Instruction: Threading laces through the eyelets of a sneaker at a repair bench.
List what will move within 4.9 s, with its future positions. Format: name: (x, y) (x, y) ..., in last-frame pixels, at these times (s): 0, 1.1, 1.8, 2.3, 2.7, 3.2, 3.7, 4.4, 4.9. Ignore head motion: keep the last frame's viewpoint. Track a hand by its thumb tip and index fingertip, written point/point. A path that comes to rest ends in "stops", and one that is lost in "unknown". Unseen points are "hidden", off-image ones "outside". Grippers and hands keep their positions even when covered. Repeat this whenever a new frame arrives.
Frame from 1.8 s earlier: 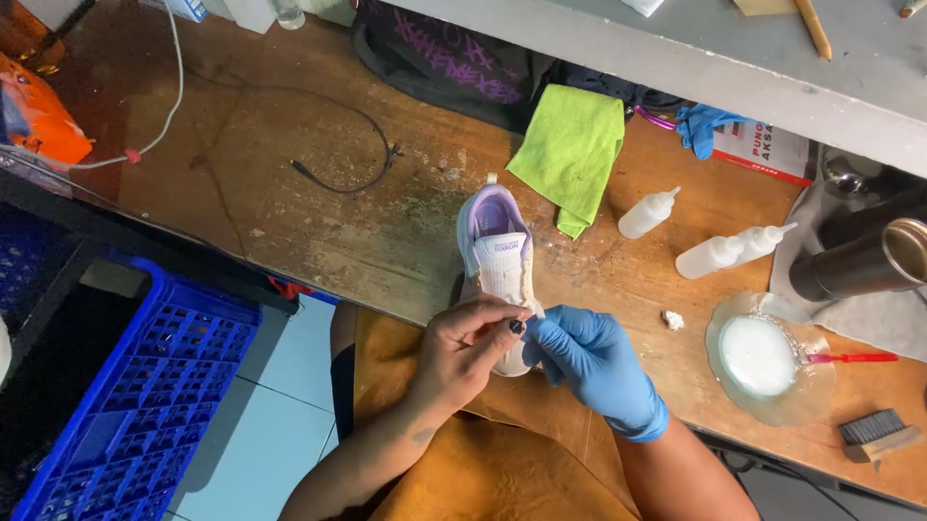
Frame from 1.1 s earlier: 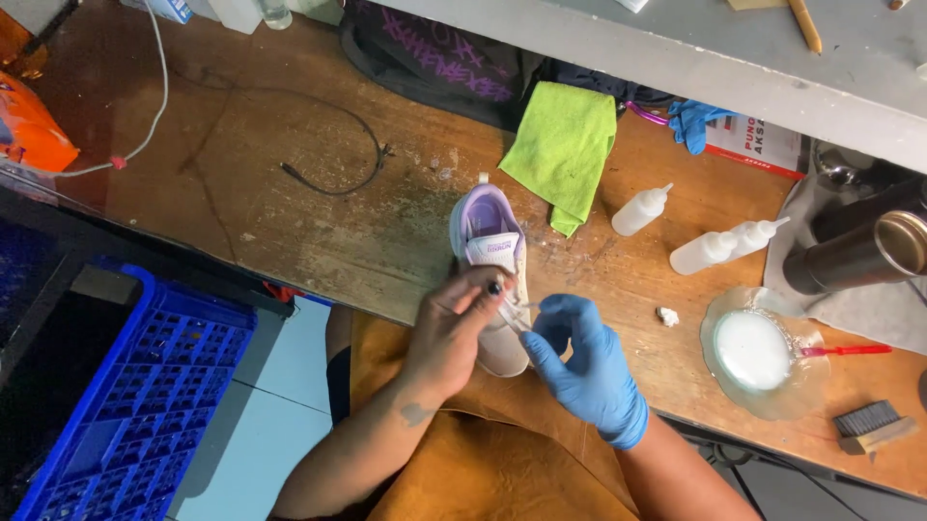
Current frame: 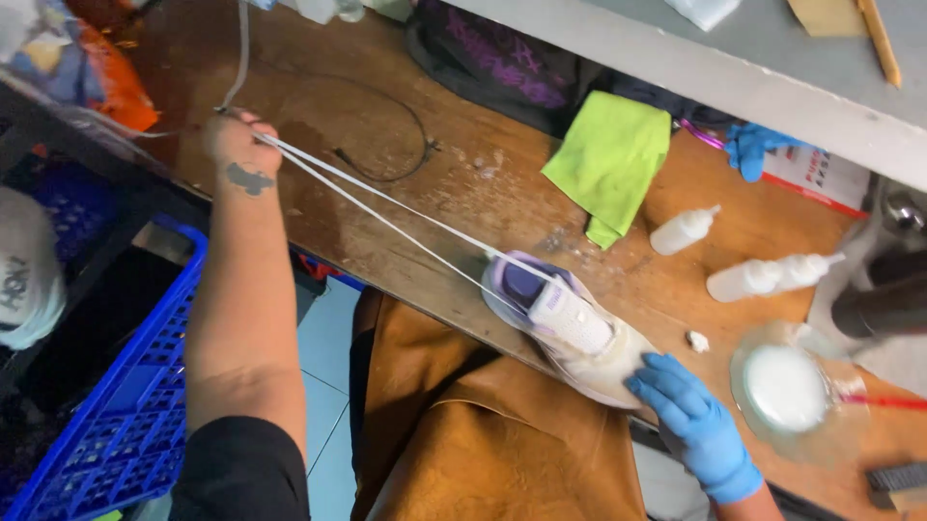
white and lilac sneaker: (571, 327) (542, 307) stops
white shoelace: (408, 227) (402, 249) (495, 311) (532, 338) (519, 331) (541, 341) (548, 346) stops
left hand: (230, 115)/(235, 109) (269, 31)/(265, 32) (480, 300)/(494, 260) (534, 387)/(556, 401) (484, 338)/(513, 329) (538, 351)/(544, 354) stops
right hand: (648, 400)/(633, 380) (568, 339)/(565, 340) (559, 344)/(559, 329) (561, 330)/(568, 321) (558, 345)/(557, 333) (560, 335)/(560, 339) (561, 335)/(560, 339) (560, 349)/(559, 343) (563, 348)/(560, 341)

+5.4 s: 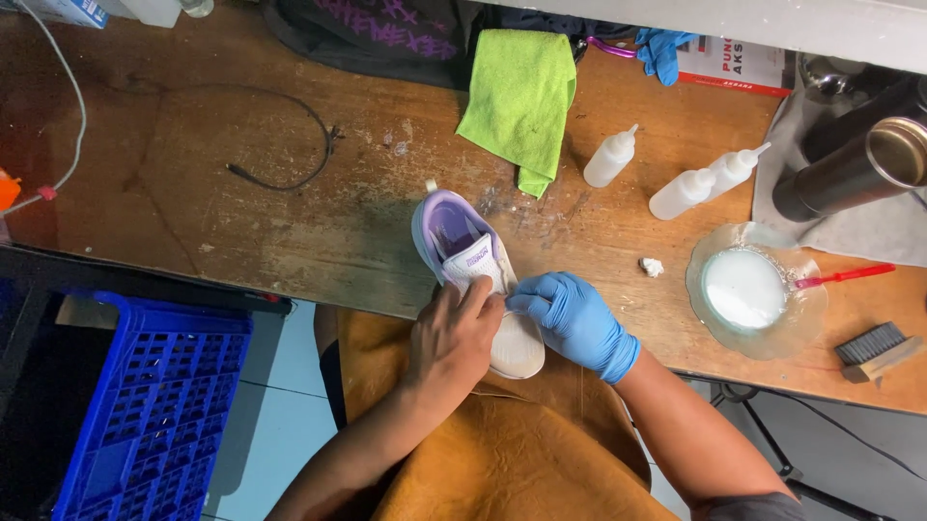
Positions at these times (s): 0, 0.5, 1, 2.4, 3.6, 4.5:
white shoelace: (505, 305) (496, 311) (493, 303) (499, 325) (507, 315) (498, 315)
left hand: (492, 310)/(494, 308) (480, 314)/(489, 315) (480, 304)/(495, 311) (500, 332)/(495, 323) (503, 319)/(503, 319) (483, 319)/(480, 322)
right hand: (523, 304)/(514, 302) (521, 299)/(516, 295) (521, 311)/(512, 305) (518, 321)/(518, 324) (515, 318)/(511, 312) (514, 318)/(505, 311)

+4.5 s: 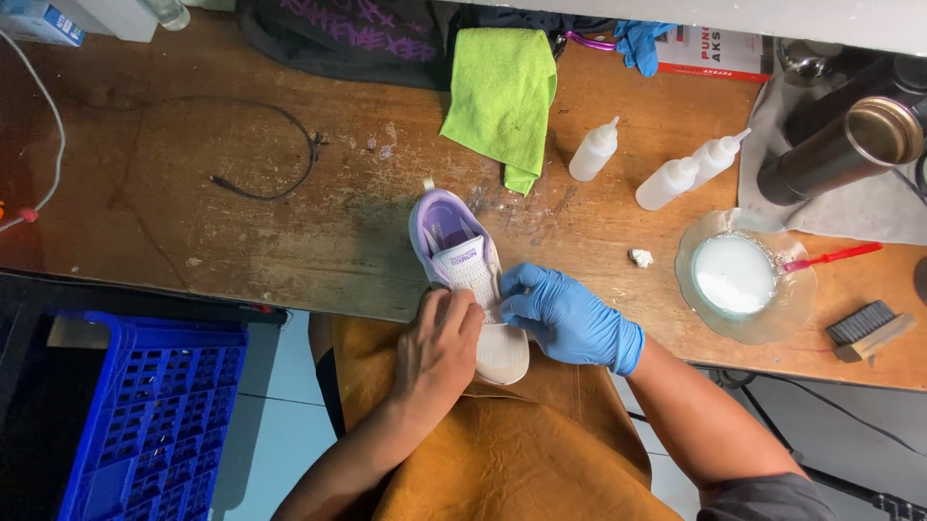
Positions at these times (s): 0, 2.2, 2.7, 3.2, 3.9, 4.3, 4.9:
white and lilac sneaker: (469, 284) (466, 285) (451, 287) (438, 288) (446, 282) (445, 283) (446, 293)
white shoelace: (491, 314) (304, 192) (302, 189) (298, 185) (499, 280) (467, 296) (456, 315)
left hand: (477, 320)/(473, 323) (2, 40)/(13, 26) unknown
right hand: (507, 317)/(498, 310) (532, 360)/(513, 340) (508, 365)/(506, 338) (467, 265)/(463, 282) (522, 247)/(507, 236) (490, 296)/(488, 290) (489, 295)/(487, 293)

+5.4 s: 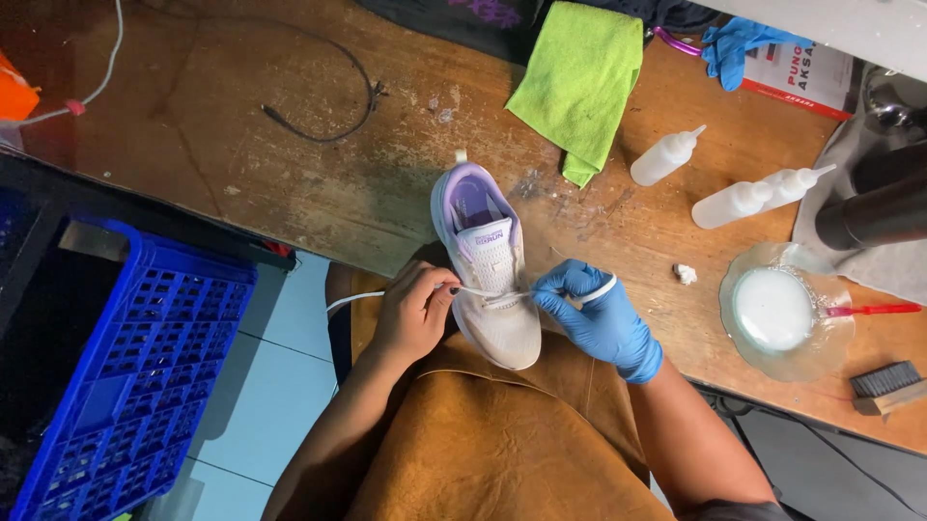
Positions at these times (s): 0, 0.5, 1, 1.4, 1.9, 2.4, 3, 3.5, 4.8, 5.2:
white shoelace: (495, 295) (510, 288) (508, 304) (548, 343) (547, 270) (542, 282) (527, 281) (531, 276) (510, 302) (471, 283)
left hand: (453, 282)/(456, 286) (477, 288)/(480, 289) (544, 391)/(588, 344) (540, 374)/(543, 372) (531, 320)/(523, 303) (534, 319)/(539, 300) (504, 282)/(507, 283) (516, 284)/(516, 286) (498, 282)/(506, 282) (435, 275)/(437, 274)
right hand: (534, 293)/(537, 295) (539, 265)/(546, 277) (563, 420)/(560, 412) (648, 390)/(646, 395) (559, 338)/(531, 292) (541, 327)/(529, 314) (535, 276)/(534, 275) (531, 283)/(525, 287) (530, 300)/(526, 294) (517, 298)/(519, 298)

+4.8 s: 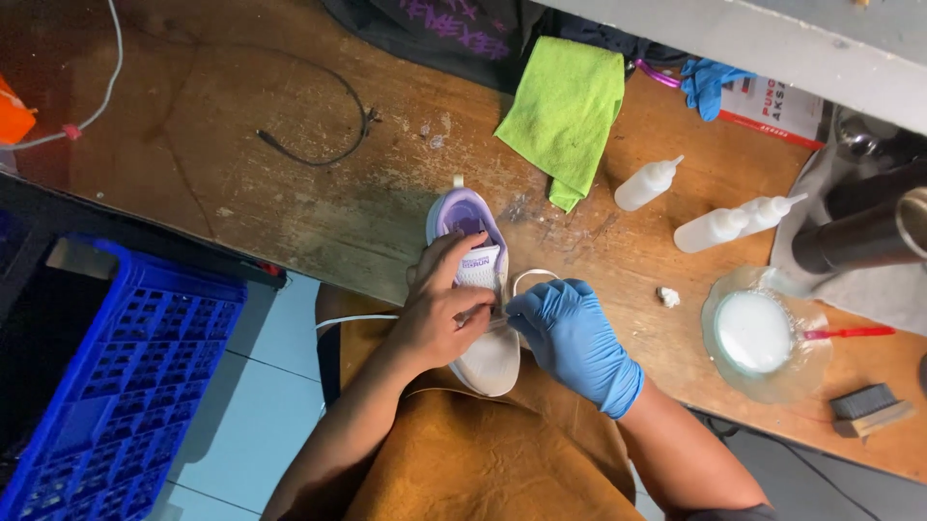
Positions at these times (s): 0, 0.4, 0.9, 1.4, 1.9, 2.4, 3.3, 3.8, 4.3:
white shoelace: (497, 320) (458, 300) (331, 304) (310, 311) (453, 317) (457, 314) (457, 312) (453, 306) (518, 273)
left hand: (486, 300)/(493, 300) (423, 292)/(425, 291) (77, 328)/(81, 321) (62, 346)/(56, 335) (421, 302)/(425, 295) (440, 299)/(443, 292) (442, 317)/(446, 302) (454, 299)/(446, 286) (480, 326)/(467, 322)
right hand: (517, 318)/(513, 312) (503, 316)/(506, 316) (498, 316)/(492, 319) (510, 309)/(496, 304) (528, 273)/(514, 276) (497, 308)/(504, 302) (469, 309)/(464, 236) (474, 300)/(476, 225) (643, 217)/(640, 214)

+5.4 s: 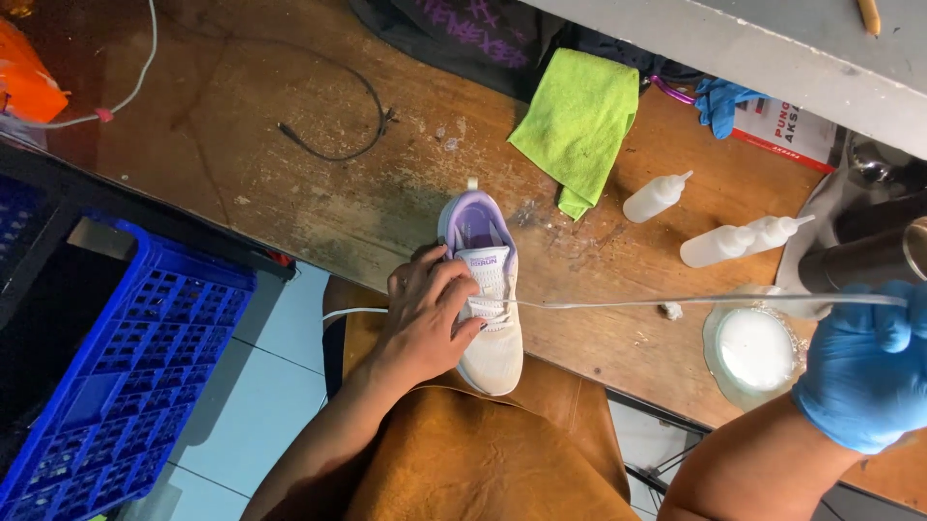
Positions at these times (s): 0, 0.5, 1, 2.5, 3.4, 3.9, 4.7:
white shoelace: (608, 304) (571, 309) (513, 318) (492, 312) (497, 313) (502, 314) (557, 276)
left hand: (481, 324)/(472, 293) (508, 331)/(510, 269) (537, 385)/(571, 353) (476, 296)/(478, 296) (484, 298)/(487, 296) (501, 292)/(493, 288) (478, 259)/(488, 246)

